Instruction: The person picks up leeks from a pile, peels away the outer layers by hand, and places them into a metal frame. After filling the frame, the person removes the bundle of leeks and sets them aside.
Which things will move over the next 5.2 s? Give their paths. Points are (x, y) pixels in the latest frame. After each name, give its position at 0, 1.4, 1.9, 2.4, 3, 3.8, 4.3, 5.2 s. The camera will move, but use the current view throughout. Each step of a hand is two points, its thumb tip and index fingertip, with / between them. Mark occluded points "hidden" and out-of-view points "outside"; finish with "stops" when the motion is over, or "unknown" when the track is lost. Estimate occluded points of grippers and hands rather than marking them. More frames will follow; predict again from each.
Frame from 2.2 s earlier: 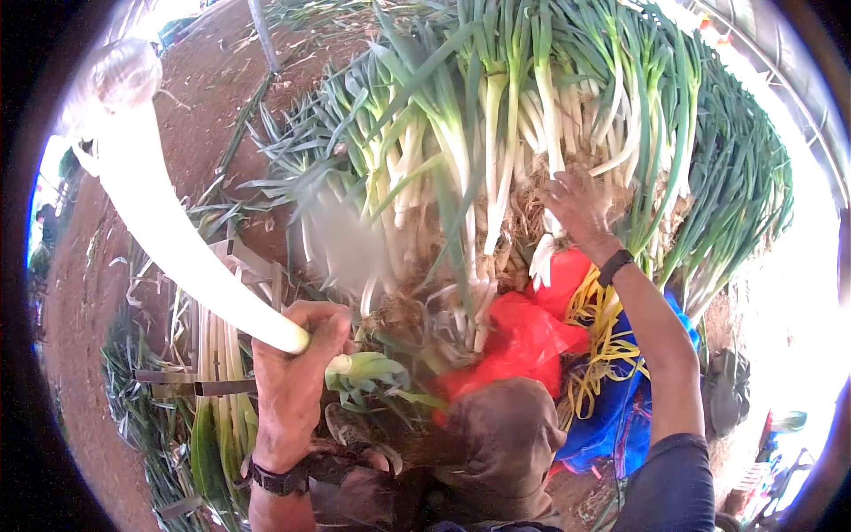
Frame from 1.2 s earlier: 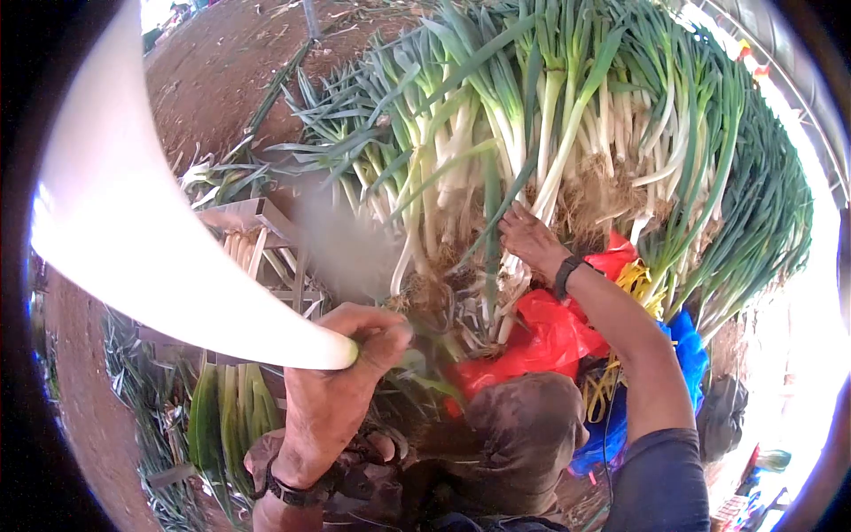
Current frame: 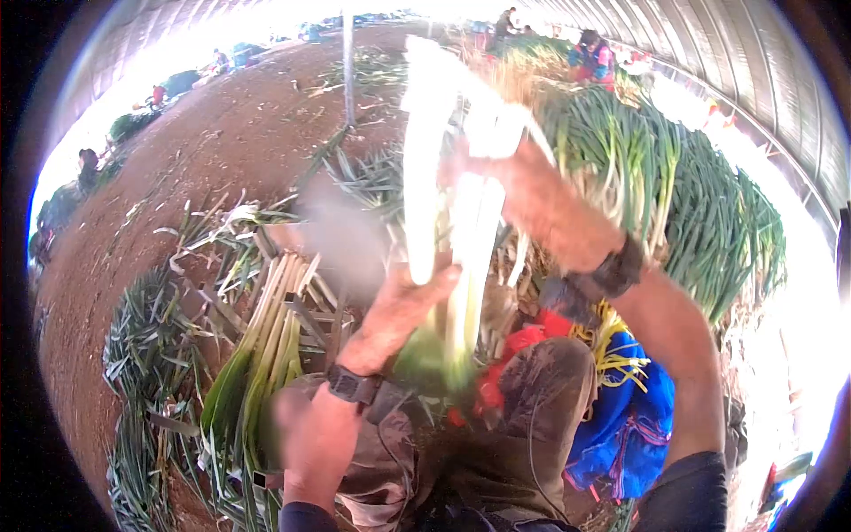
thick white leek: (422, 259) (417, 298) (410, 286) (451, 313) (344, 236) (152, 360) (272, 328) (292, 316)
pair of leeks: (469, 266) (444, 302) (493, 309) (509, 341) (515, 319) (158, 357) (286, 328) (304, 322)
left hand: (455, 270)/(462, 256) (443, 308)/(441, 309) (464, 272)/(466, 255) (506, 309)/(468, 246) (424, 253)/(414, 231) (167, 374)/(156, 340) (279, 351)/(274, 350) (299, 339)/(284, 322)
right hand: (456, 152)/(452, 141) (537, 261)/(535, 225) (486, 213)/(458, 199) (495, 187)/(484, 186) (641, 298)/(515, 190) (415, 241)/(408, 224) (326, 278)/(334, 278) (321, 305)/(314, 294)

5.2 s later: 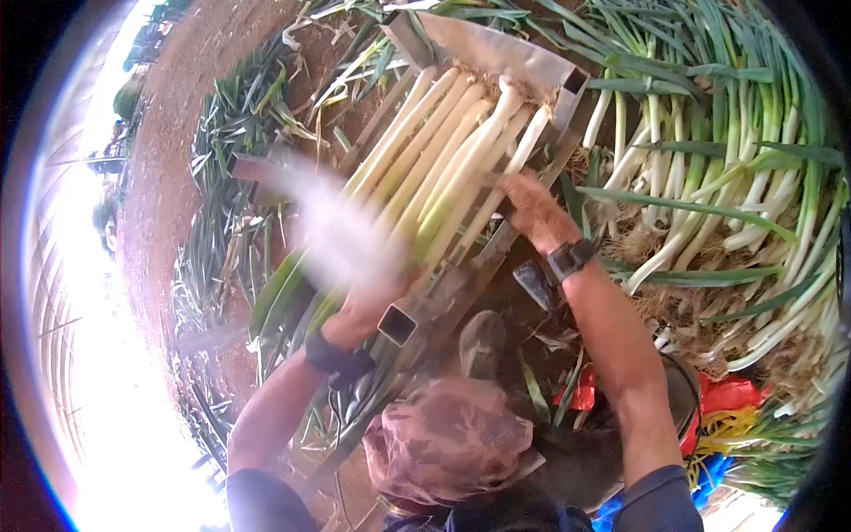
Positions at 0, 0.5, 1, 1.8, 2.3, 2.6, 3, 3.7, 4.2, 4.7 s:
thick white leek: (425, 213) (416, 232) (407, 231) (298, 240) (390, 199) stops
pair of leeks: (445, 226) (446, 243) (445, 235) (416, 245) (437, 230) stops
slender long-leaved leek: hidden hidden hidden hidden hidden hidden hidden (759, 479) (759, 479) (751, 451)
left hand: (422, 264)/(406, 218) (417, 278)/(410, 235) (420, 292)/(427, 246) (291, 298)/(293, 269) (364, 290)/(360, 275) (360, 325)/(359, 294) (371, 401)/(375, 360) (219, 347)/(216, 312) outside (694, 460)/(717, 437)
right hand: (489, 197)/(485, 168) (487, 136)/(495, 137) (491, 154)/(497, 162) (453, 192)/(455, 172) (527, 208)/(519, 179) (727, 268)/(727, 265) (767, 345)/(765, 348) (757, 355)/(758, 349) (747, 361)/(750, 350) (749, 435)/(751, 438)

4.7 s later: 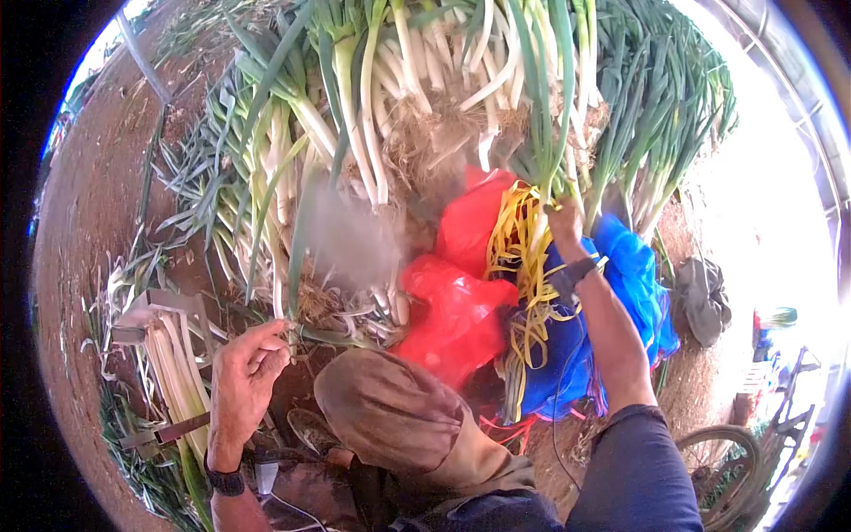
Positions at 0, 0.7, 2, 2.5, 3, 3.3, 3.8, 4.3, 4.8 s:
slender long-leaved leek: (548, 199) (476, 137) (167, 511) (206, 437) (223, 439) (227, 429) (229, 428) (224, 416) (220, 405)
left hand: (283, 351)/(280, 320) (300, 356)/(295, 323) outside/(173, 520) (218, 457)/(203, 448) (226, 456)/(225, 442) (238, 458)/(229, 452) (212, 449)/(198, 435) (223, 450)/(203, 432) (213, 459)/(194, 438)
right hand: (546, 197)/(555, 192) (472, 140)/(461, 118) (318, 272)/(293, 229) (187, 388)/(204, 373) (191, 365)/(191, 360) (196, 362)/(196, 358) (189, 356)/(192, 345) (185, 376)/(172, 365) (259, 235)/(265, 229)

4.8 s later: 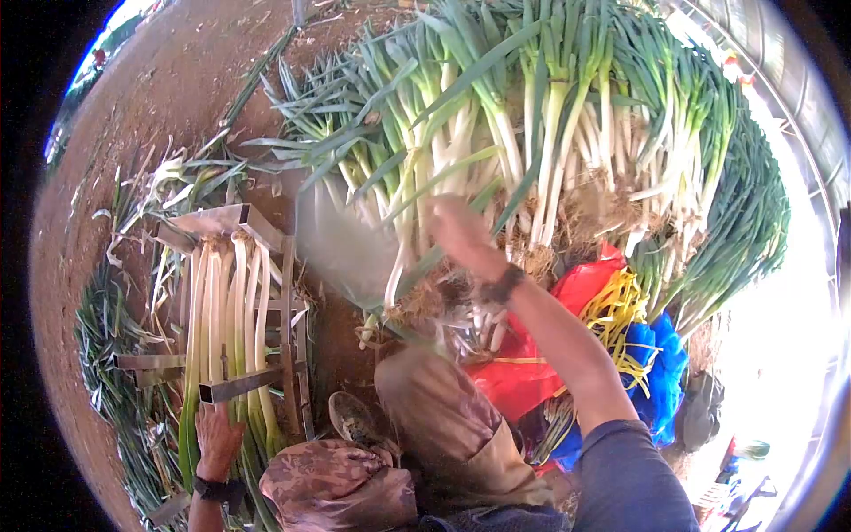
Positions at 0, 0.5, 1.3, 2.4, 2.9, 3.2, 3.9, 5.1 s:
two thin leeks: (561, 140) (561, 140) (602, 146) (608, 98) (601, 56) (546, 56) (398, 169) (350, 225)
left hand: (241, 423)/(222, 391) (246, 495)/(225, 463) outside/(511, 526) (519, 318)/(519, 291) (513, 306)/(508, 290) (501, 315)/(505, 300) (478, 340)/(479, 322) (484, 337)/(487, 318)
right hand: (429, 219)/(434, 215) (538, 251)/(536, 238) (604, 255)/(595, 255) (630, 189)/(628, 190) (633, 115)/(619, 122) (550, 117)/(557, 116) (456, 225)/(458, 205) (559, 192)/(564, 190)

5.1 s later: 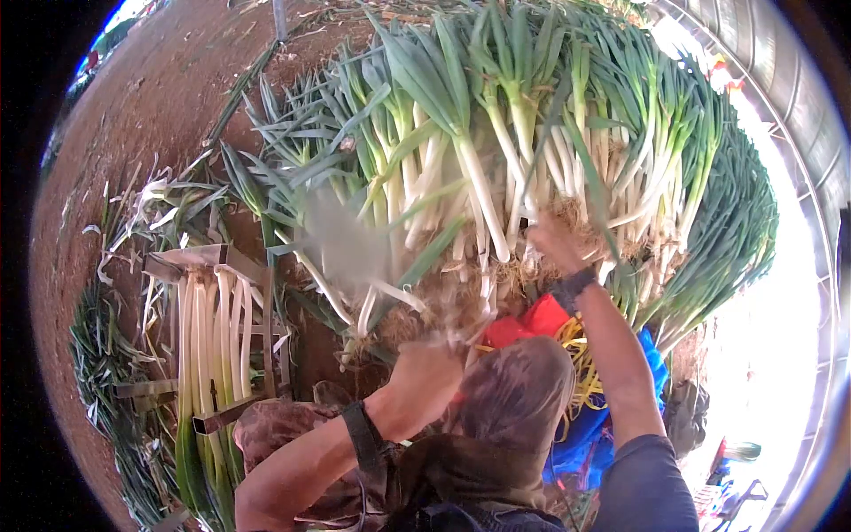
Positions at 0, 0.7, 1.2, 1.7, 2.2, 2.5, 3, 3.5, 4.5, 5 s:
bunch of three leeks: (512, 133) (504, 150) (503, 132) (476, 153) (499, 167) (476, 301) outside (392, 521) (418, 520) (389, 452)
left hand: (445, 376)/(448, 359) (432, 375)/(436, 356) (440, 376)/(437, 365) (440, 393)/(439, 378) (448, 419)/(449, 401) (449, 401)/(447, 365) (484, 512)/(485, 511) outside outside (420, 484)/(400, 431)
right hand: (530, 222)/(536, 218) (520, 238)/(537, 229) (532, 224)/(541, 209) (479, 235)/(499, 212) (540, 259)/(546, 240) (533, 382)/(531, 341) outside outside/(412, 529) outside/(498, 526) unknown

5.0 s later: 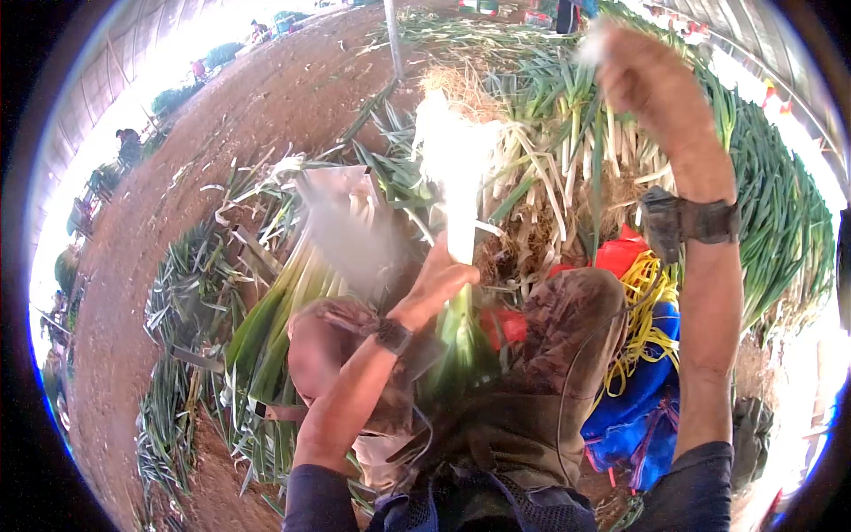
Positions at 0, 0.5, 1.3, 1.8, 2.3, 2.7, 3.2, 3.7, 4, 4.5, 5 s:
bunch of three leeks: (460, 253) (502, 260) (482, 257) (470, 248) (482, 217) (493, 235) (490, 244) (524, 228) (518, 213) (536, 227) (532, 247)
left hand: (477, 270)/(472, 227) (494, 285)/(493, 258) (484, 288)/(477, 240) (483, 259)/(491, 240) (465, 227)/(464, 202) (495, 251)/(497, 236) (478, 267)/(490, 230) (464, 188)/(452, 182) (537, 175)/(515, 175) (537, 256)/(538, 228) (520, 292)/(527, 257)
right hand: (656, 20)/(631, 32) (523, 155)/(514, 143) (514, 166)/(524, 179) (582, 128)/(578, 101) (524, 132)/(508, 119) (522, 134)/(508, 115) (510, 121)/(476, 134) (551, 120)/(532, 115) (546, 100)/(517, 110) (572, 120)/(542, 107) (605, 131)/(550, 118)

